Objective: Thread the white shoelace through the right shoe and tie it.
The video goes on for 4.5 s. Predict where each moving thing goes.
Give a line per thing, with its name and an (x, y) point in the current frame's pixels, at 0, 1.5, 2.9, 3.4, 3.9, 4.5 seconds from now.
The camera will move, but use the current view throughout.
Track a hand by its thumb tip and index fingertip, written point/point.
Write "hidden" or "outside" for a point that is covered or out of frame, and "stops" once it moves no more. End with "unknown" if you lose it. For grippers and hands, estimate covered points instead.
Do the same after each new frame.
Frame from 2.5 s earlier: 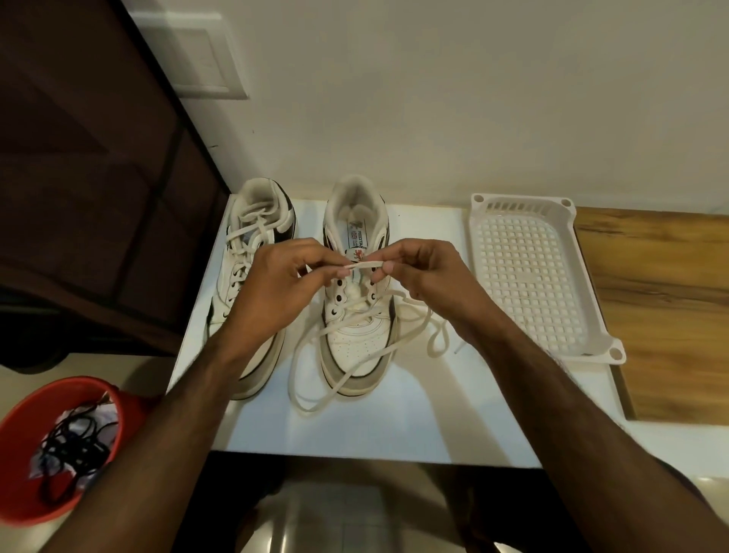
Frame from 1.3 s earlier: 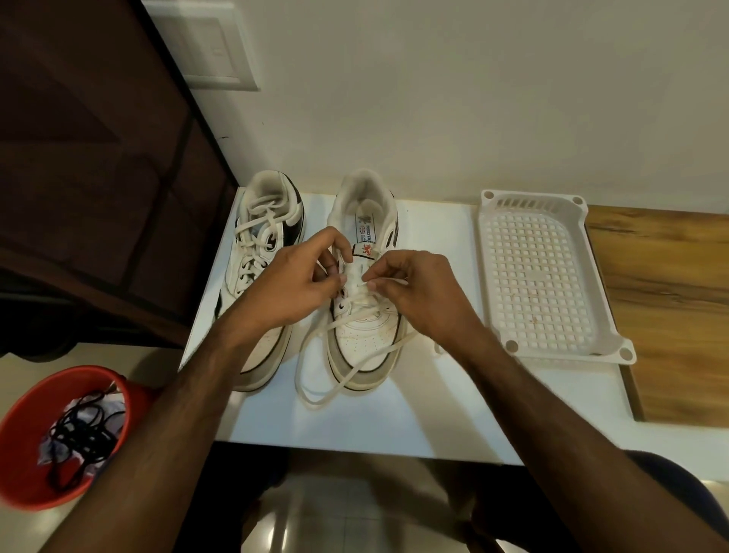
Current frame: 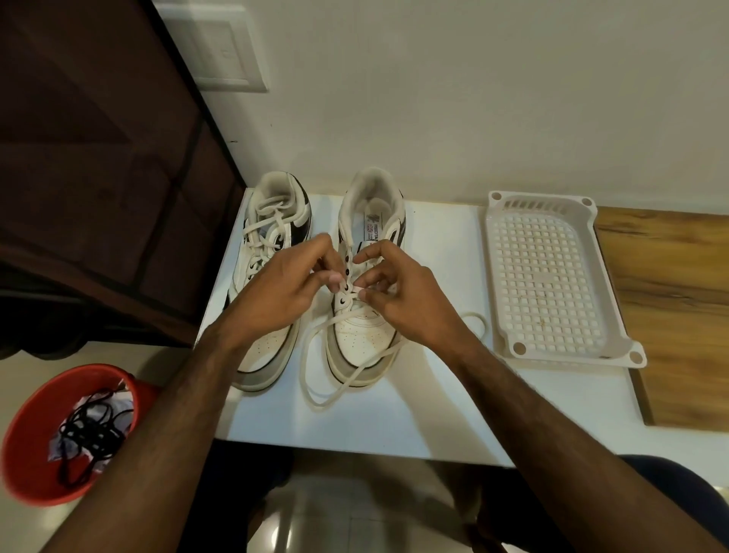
white shoelace: (355, 310) (351, 315) (362, 300) (333, 276) (322, 263) (378, 243)
white sneaker with grey toe: (366, 285) (373, 286) (371, 286) (365, 283) (374, 288) (383, 287)
left hand: (338, 273)/(335, 274) (359, 290)/(338, 295) (356, 302)/(333, 295) (308, 220)/(294, 244) (282, 205)/(285, 227) (351, 245)/(334, 270)
right hand: (360, 292)/(357, 263) (374, 279)/(371, 264) (378, 278)/(363, 272) (376, 287)/(357, 279) (410, 298)/(382, 294) (403, 261)/(394, 265)

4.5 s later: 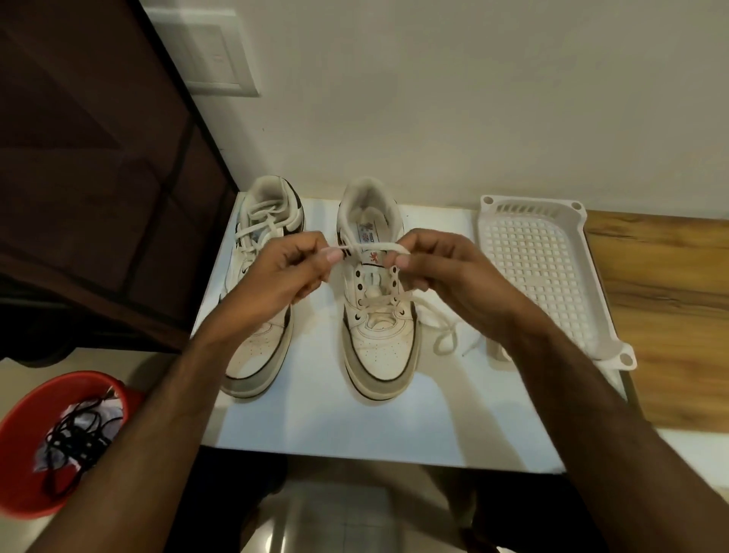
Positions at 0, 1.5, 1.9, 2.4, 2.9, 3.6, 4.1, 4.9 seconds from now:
white shoelace: (370, 247) (337, 261) (350, 301) (381, 270) (345, 283) (378, 295) (393, 298) (401, 295)
left hand: (343, 250)/(326, 275) (245, 191)/(269, 199) (345, 236)/(350, 232) (342, 244)/(333, 242) (296, 201)/(303, 198) (369, 269)/(379, 255) (387, 283)/(389, 277) (391, 287)/(406, 250)
right hand: (395, 266)/(387, 269) (374, 300)/(375, 302) (369, 264)/(369, 252) (429, 234)/(417, 237) (366, 334)/(352, 324) (391, 281)/(404, 286) (404, 282)/(407, 286) (407, 283)/(407, 283)

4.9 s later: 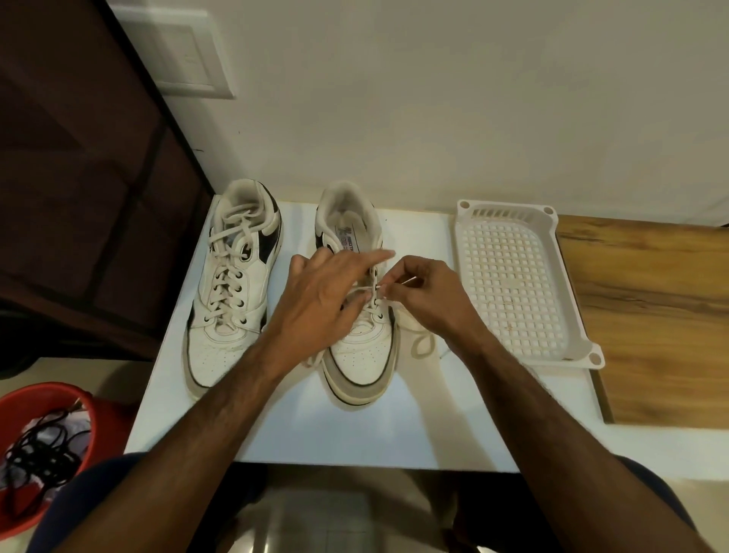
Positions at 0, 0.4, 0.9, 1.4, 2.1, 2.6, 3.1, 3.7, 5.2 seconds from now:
white shoelace: (378, 299) (405, 283) (396, 275) (387, 291) (385, 285) (403, 286) (394, 297) (409, 302) (352, 302)
left hand: (368, 291)/(383, 254) (383, 312)/(378, 272) (383, 315)/(378, 271) (383, 313)/(377, 265) (385, 313)/(379, 264) (382, 314)/(377, 266) (381, 314)/(377, 266) (353, 293)/(360, 275) (338, 268)/(338, 238)
right hand: (384, 287)/(384, 287) (456, 246)/(459, 246) (426, 242)/(428, 249) (378, 287)/(386, 294) (370, 290)/(380, 287) (395, 257)/(407, 260) (392, 265)/(396, 278) (434, 254)/(417, 235) (361, 281)/(362, 275)

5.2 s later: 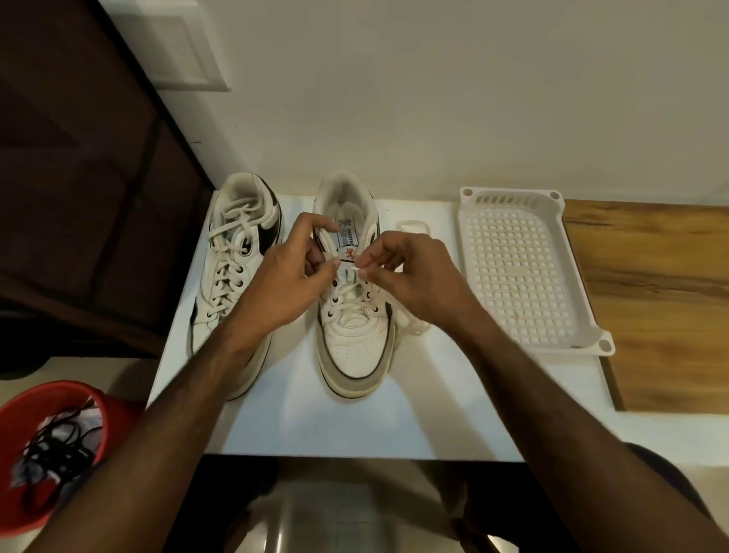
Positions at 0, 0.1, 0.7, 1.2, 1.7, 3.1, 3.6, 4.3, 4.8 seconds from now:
white shoelace: (353, 294) (353, 295) (345, 299) (344, 299) (329, 278) (332, 283) (335, 283) (337, 291) (327, 285)
left hand: (339, 260)/(337, 230) (335, 261)/(334, 229) (329, 260)/(325, 233) (331, 292)/(320, 252) (295, 227)/(292, 231) (284, 220)/(279, 248) (341, 284)/(320, 297) (340, 289)/(323, 282) (318, 254)/(305, 267)
right hand: (362, 273)/(362, 266) (358, 274)/(355, 271) (349, 277)/(342, 274) (352, 281)/(346, 266) (336, 285)/(334, 261) (340, 285)/(338, 266) (337, 284)/(339, 265) (347, 297)/(337, 257) (343, 303)/(338, 270)

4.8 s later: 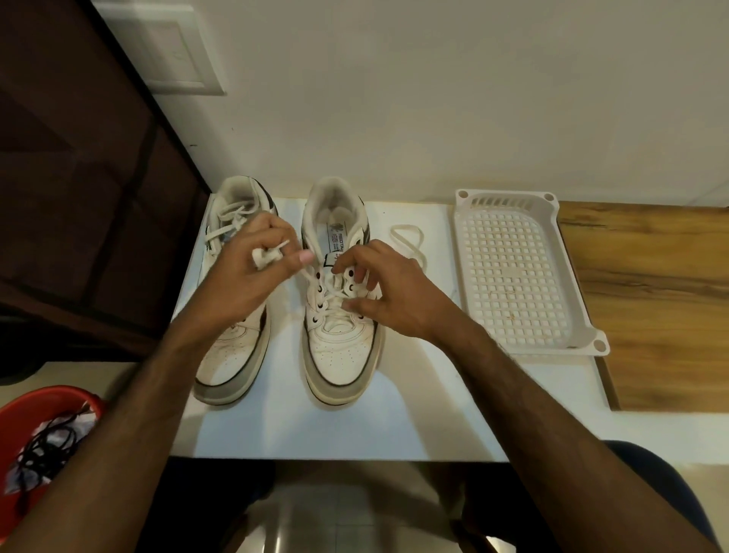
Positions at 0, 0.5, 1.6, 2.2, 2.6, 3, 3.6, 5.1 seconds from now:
white shoelace: (323, 287) (317, 275) (338, 264) (336, 281) (341, 283) (348, 291) (355, 288) (368, 264)
left hand: (314, 256)/(301, 270) (328, 264)/(309, 270) (337, 265)/(331, 296) (342, 270)/(340, 248) (332, 270)/(332, 261) (347, 275)/(345, 264) (355, 274)/(352, 267) (361, 277)/(361, 249)
right hand: (340, 306)/(335, 272) (352, 264)/(342, 250) (369, 236)/(367, 219) (337, 270)/(346, 260) (351, 264)/(369, 264) (352, 277)/(364, 275) (373, 276)/(370, 274) (388, 248)/(393, 251)

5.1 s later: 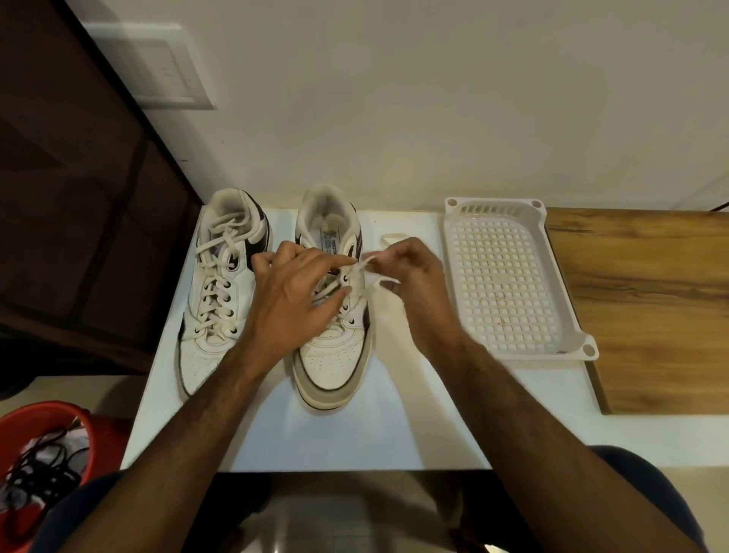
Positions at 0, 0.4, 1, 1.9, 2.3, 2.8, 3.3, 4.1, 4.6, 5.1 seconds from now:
white shoelace: (358, 274) (351, 288) (365, 274) (364, 280) (372, 265) (403, 243) (400, 244) (397, 296) (382, 315) (325, 301)
left hand: (351, 287)/(351, 259) (355, 290)/(352, 255) (355, 289)/(352, 255) (355, 291)/(352, 253) (352, 292)/(351, 257) (344, 308)/(358, 315) (365, 342)/(354, 333) (364, 305)/(352, 313) (303, 249)/(314, 231) (312, 257)/(309, 241)
right hand: (378, 257)/(383, 260) (353, 280)/(366, 279) (360, 269)/(375, 263) (351, 285)/(359, 280) (390, 243)/(395, 259) (419, 227)/(422, 219) (410, 243)/(416, 223) (433, 256)/(439, 245) (438, 332)/(428, 327) (337, 277)/(339, 272)

